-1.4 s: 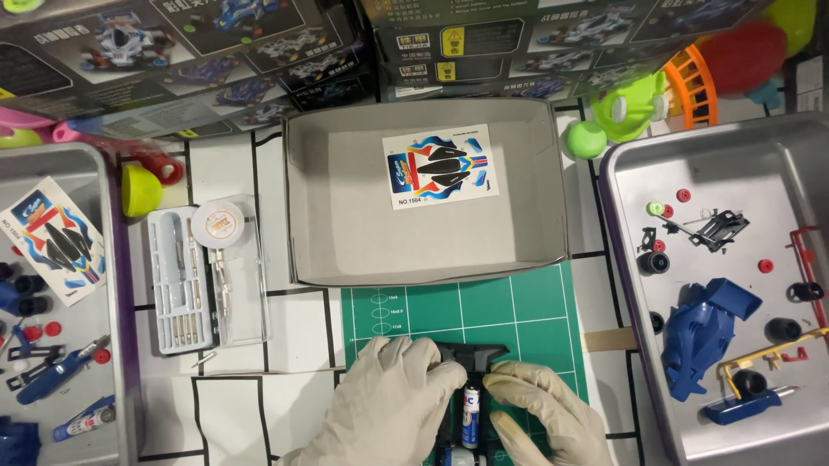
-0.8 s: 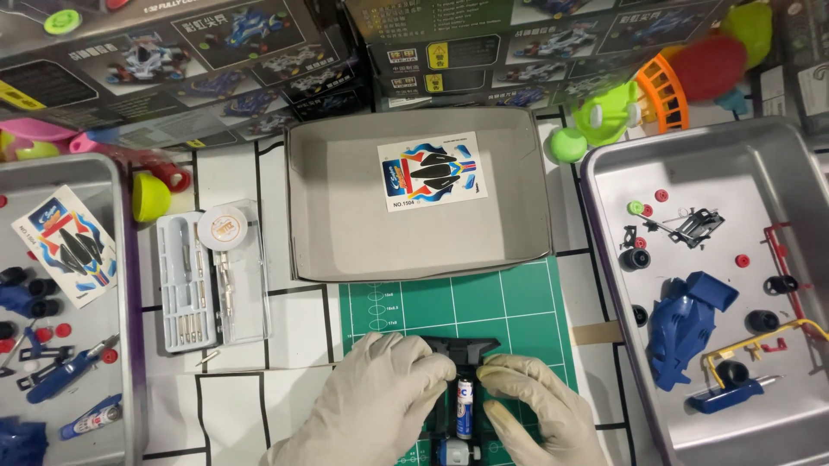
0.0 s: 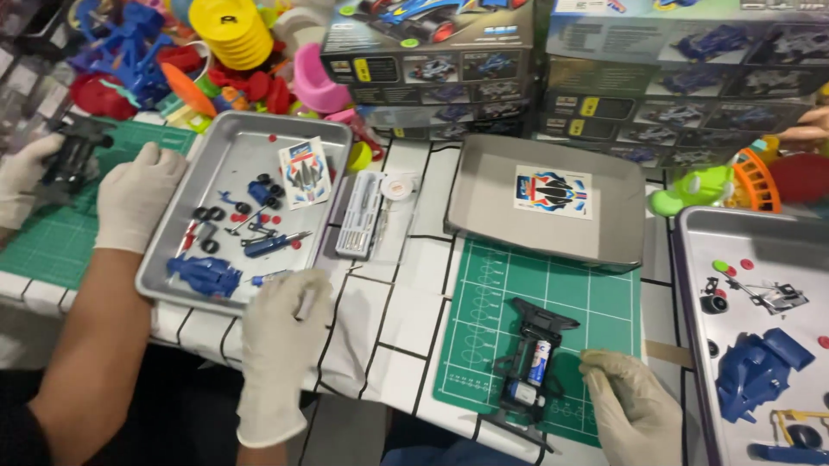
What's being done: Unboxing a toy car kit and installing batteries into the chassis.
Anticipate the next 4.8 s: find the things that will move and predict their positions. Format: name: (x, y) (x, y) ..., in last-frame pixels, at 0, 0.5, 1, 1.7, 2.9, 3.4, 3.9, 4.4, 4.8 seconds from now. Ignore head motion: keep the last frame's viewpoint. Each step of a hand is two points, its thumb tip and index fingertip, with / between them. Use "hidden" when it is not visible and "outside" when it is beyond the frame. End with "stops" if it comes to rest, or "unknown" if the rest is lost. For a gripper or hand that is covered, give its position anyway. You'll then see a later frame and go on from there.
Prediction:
blue and white AA battery: (271, 278) (285, 268) (379, 350) (544, 463) (535, 367) stops
left hand: (323, 294)/(325, 281) (283, 278)/(290, 271) (396, 350)/(404, 340) (533, 462)/(539, 419) (538, 446)/(531, 340) (524, 431)/(531, 340) stops
right hand: (593, 373)/(589, 362) (605, 382)/(596, 375) (613, 390)/(611, 381) outside/(565, 448) (537, 394)/(535, 373) (533, 389)/(536, 363) (531, 390)/(537, 359) (539, 387)/(533, 358) (536, 382)/(529, 359)

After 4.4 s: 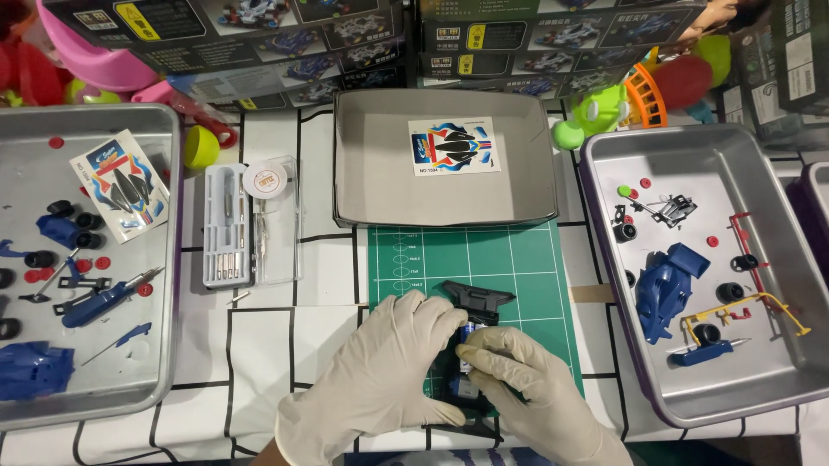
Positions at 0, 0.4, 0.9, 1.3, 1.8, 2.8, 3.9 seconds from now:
left hand: (468, 424)/(456, 318) (466, 423)/(455, 317) (464, 419)/(452, 323) (471, 422)/(454, 320) (463, 422)/(456, 319) (476, 349)/(468, 358) (485, 353)/(450, 374)
right hand: (474, 374)/(461, 350) (469, 368)/(456, 349) (472, 372)/(455, 351) (497, 376)/(455, 354) (497, 373)/(463, 352) (541, 353)/(523, 338) (491, 367)/(507, 329)

